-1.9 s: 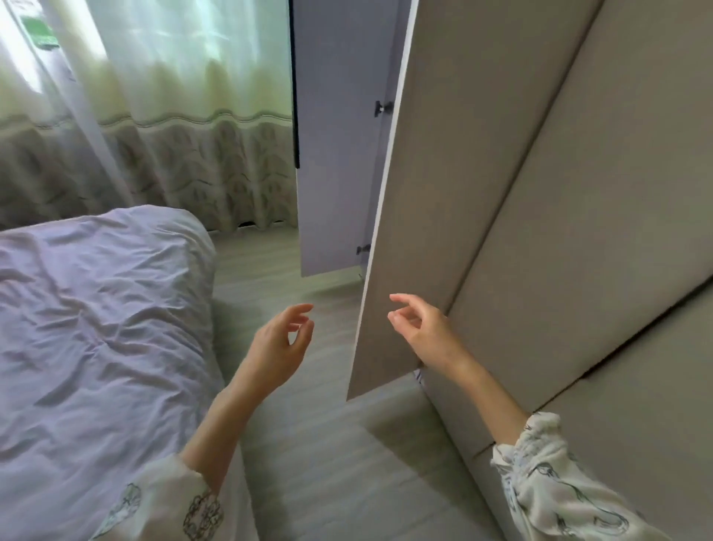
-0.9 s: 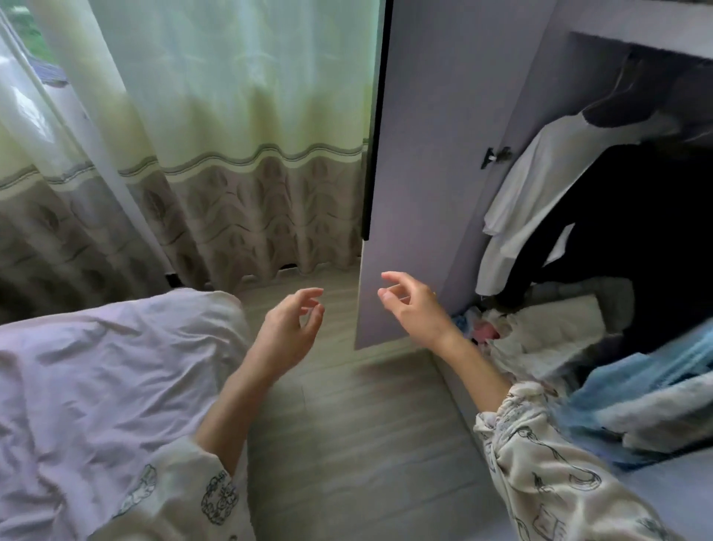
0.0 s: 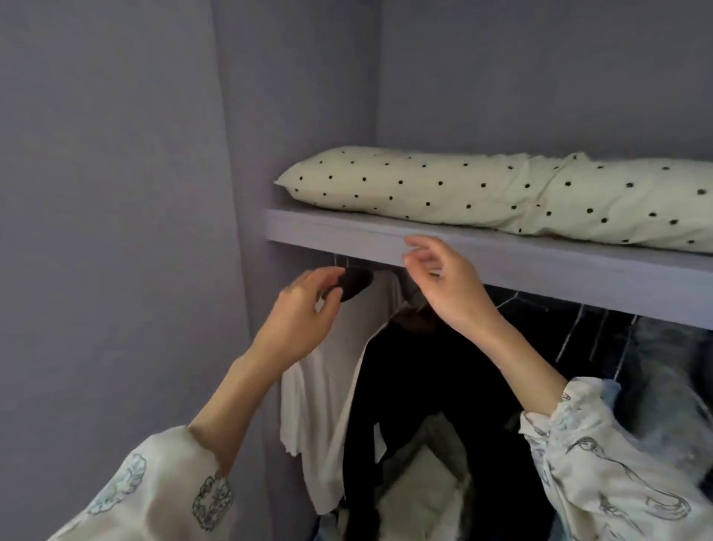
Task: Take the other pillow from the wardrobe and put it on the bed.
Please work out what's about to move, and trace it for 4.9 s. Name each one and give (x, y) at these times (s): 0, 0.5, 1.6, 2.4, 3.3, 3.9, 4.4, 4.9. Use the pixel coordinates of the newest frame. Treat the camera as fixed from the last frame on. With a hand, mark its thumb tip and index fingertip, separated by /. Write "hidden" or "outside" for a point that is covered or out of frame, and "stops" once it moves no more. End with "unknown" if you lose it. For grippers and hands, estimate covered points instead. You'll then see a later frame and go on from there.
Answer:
cream pillow with black polka dots: (529, 196) (479, 174) (467, 172) (436, 184) (469, 196) (468, 233) (457, 271) (474, 278)
left hand: (337, 290)/(344, 269) (427, 212)/(436, 154) (391, 258)/(398, 220) (383, 287)/(381, 254) (438, 145)/(440, 74) (400, 219)/(382, 176) (410, 217)/(401, 171) (419, 219)/(400, 170)
right hand: (404, 256)/(399, 238) (465, 218)/(484, 152) (495, 275)/(500, 222) (445, 223)/(461, 196) (461, 267)/(488, 227) (482, 237)/(506, 187) (444, 224)/(449, 175) (573, 257)/(643, 205)

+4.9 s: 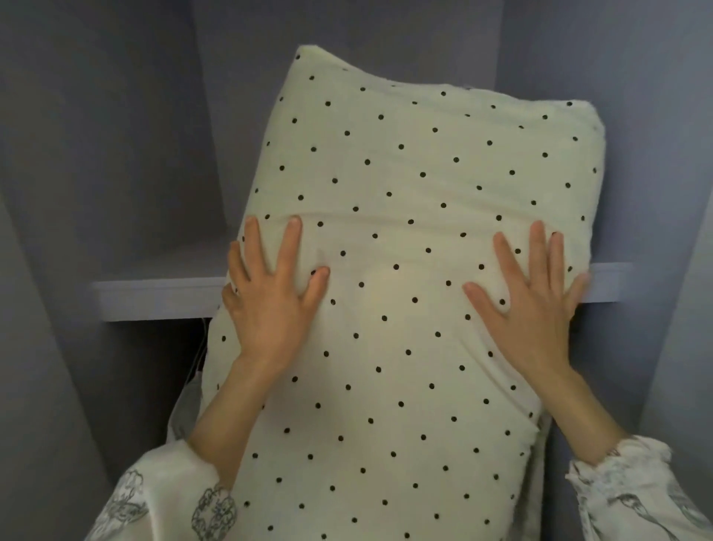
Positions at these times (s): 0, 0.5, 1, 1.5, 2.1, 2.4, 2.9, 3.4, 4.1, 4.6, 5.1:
cream pillow with black polka dots: (396, 318) (391, 324) (355, 426) outside hidden hidden hidden hidden hidden hidden hidden
left hand: (323, 269)/(290, 220) (318, 274)/(248, 211) (270, 378)/(185, 293) outside unknown
right hand: (466, 280)/(499, 231) (492, 323)/(558, 283) (469, 376)/(540, 306) outside/(579, 425) unknown

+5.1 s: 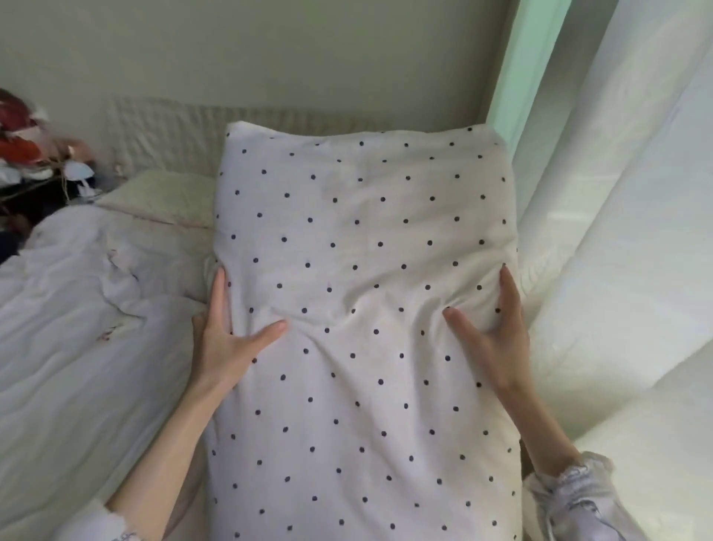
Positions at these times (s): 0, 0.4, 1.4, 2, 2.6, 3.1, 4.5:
cream pillow with black polka dots: (364, 357) (346, 228) (347, 155) (306, 160) (291, 176) (279, 194) (290, 196)
left hand: (286, 322)/(219, 263) (296, 207)/(248, 170) (316, 149)/(280, 147) (283, 159)/(253, 165) (273, 174)/(249, 188) (259, 195)/(239, 209) (315, 216)/(302, 233)
right hand: (448, 309)/(503, 264) (401, 192)/(438, 167) (358, 127)/(366, 110) (308, 140)/(310, 127) (284, 160)/(281, 153) (275, 178)/(272, 173) (329, 193)/(328, 188)

